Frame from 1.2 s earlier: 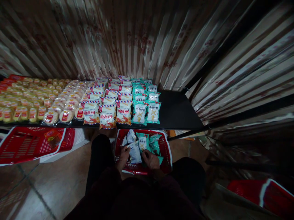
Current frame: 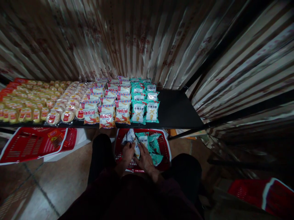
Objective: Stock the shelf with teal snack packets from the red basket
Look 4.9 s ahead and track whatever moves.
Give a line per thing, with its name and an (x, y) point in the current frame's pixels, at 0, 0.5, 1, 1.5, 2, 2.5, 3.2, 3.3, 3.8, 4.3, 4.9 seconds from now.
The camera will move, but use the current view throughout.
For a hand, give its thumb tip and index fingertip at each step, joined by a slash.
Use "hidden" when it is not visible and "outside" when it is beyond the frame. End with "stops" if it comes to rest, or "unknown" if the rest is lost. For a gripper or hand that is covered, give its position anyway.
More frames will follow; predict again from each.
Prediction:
white and orange shrimp snack packet: (136, 149) (140, 150) (139, 150) (141, 146) (140, 148) (140, 152) (141, 155) (140, 152) (146, 150) (142, 149) (149, 153)
left hand: (135, 143)/(134, 145) (135, 145)/(135, 147) (138, 145)/(137, 145) (135, 144)/(132, 141) (135, 145)/(133, 145) (135, 149)/(133, 144) (137, 151)/(134, 154) (135, 150)/(133, 152) (140, 152)/(137, 154) (139, 151)/(137, 152) (145, 158)/(148, 157)
right hand: (135, 156)/(137, 144) (143, 152)/(139, 151) (142, 151)/(141, 147) (144, 151)/(143, 148) (148, 149)/(148, 142) (147, 143)/(147, 144) (145, 140)/(144, 144) (146, 141)/(145, 141) (151, 141)/(151, 140) (148, 149)/(149, 146) (149, 152)/(148, 148)

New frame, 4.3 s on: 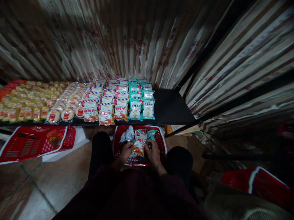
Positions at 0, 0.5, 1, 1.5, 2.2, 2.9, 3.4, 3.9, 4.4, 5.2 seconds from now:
white and orange shrimp snack packet: (140, 144) (146, 147) (147, 149) (147, 148) (147, 146) (148, 144) (143, 140) (147, 139) (162, 127) (175, 99)
left hand: (137, 146)/(134, 147) (143, 152)/(145, 151) (140, 148)/(141, 143) (139, 147)/(141, 142) (140, 147)/(139, 140) (146, 147)/(144, 140) (146, 146)/(141, 139) (147, 140)/(145, 137) (159, 129)/(158, 125) (168, 102)/(168, 105)
right hand: (145, 144)/(146, 141) (146, 146)/(145, 143) (151, 147)/(147, 142) (149, 145)/(148, 142) unknown

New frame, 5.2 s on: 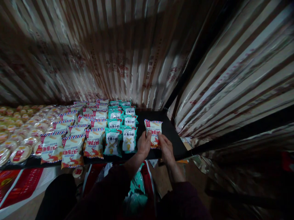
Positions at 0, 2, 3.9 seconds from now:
white and orange shrimp snack packet: (153, 133) (140, 108) (140, 110)
left hand: (149, 131)/(151, 133) (148, 110)/(146, 109) (137, 181)/(138, 169)

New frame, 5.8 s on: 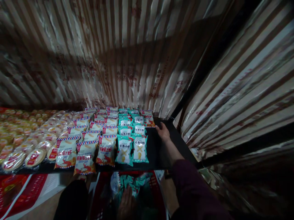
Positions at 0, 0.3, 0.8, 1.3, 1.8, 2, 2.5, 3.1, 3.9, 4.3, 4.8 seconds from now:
white and orange shrimp snack packet: (148, 119) (144, 144) outside hidden hidden hidden hidden hidden hidden hidden hidden
teal snack packet: hidden hidden hidden (124, 211) (126, 218) (133, 204) (136, 198) (138, 196) (139, 201) (132, 205) (134, 207)

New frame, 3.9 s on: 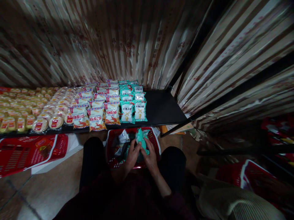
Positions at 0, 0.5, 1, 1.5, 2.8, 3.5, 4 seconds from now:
teal snack packet: (141, 141) (137, 143) (138, 144) (140, 141) (155, 135) (162, 114) (160, 103)
left hand: (141, 143)/(140, 140) (139, 143)/(138, 140) (138, 143)/(138, 140) (138, 143)/(137, 139) (150, 143)/(151, 133) (157, 124)/(157, 116) (159, 113)/(157, 105)
right hand: (142, 147)/(144, 139) (144, 147)/(143, 141) (145, 146)/(144, 141) (142, 148)/(143, 141) (157, 141)/(157, 136) (164, 119)/(166, 115) (162, 107)/(163, 104)

